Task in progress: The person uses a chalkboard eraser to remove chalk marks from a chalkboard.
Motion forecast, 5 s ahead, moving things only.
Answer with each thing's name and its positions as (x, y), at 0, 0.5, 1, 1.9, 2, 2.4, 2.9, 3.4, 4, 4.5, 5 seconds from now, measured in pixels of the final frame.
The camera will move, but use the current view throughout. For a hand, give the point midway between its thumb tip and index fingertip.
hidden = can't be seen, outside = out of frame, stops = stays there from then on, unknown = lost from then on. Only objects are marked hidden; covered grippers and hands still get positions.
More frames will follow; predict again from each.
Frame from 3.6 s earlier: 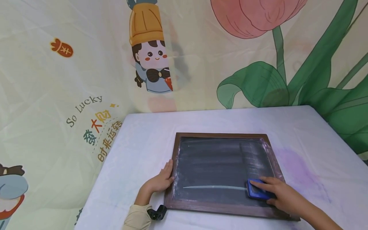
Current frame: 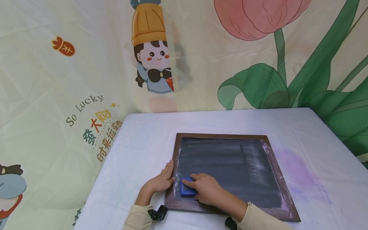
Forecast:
blue chalkboard eraser: (192, 187) (185, 187) (186, 187) (207, 187) (210, 187) (220, 186) (232, 187) (245, 188) (262, 191) (261, 191) (261, 174)
right hand: (187, 191) (180, 191) (180, 191) (202, 189) (205, 189) (215, 189) (228, 189) (241, 192) (258, 194) (257, 194) (257, 177)

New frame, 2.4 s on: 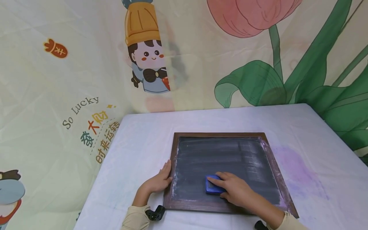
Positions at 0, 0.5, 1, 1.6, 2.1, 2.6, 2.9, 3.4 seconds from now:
blue chalkboard eraser: (217, 185) (230, 186) (243, 187) (259, 189) (259, 189) (258, 172) (271, 158) (288, 161)
right hand: (213, 188) (226, 188) (239, 190) (255, 191) (254, 192) (254, 175) (267, 160) (284, 156)

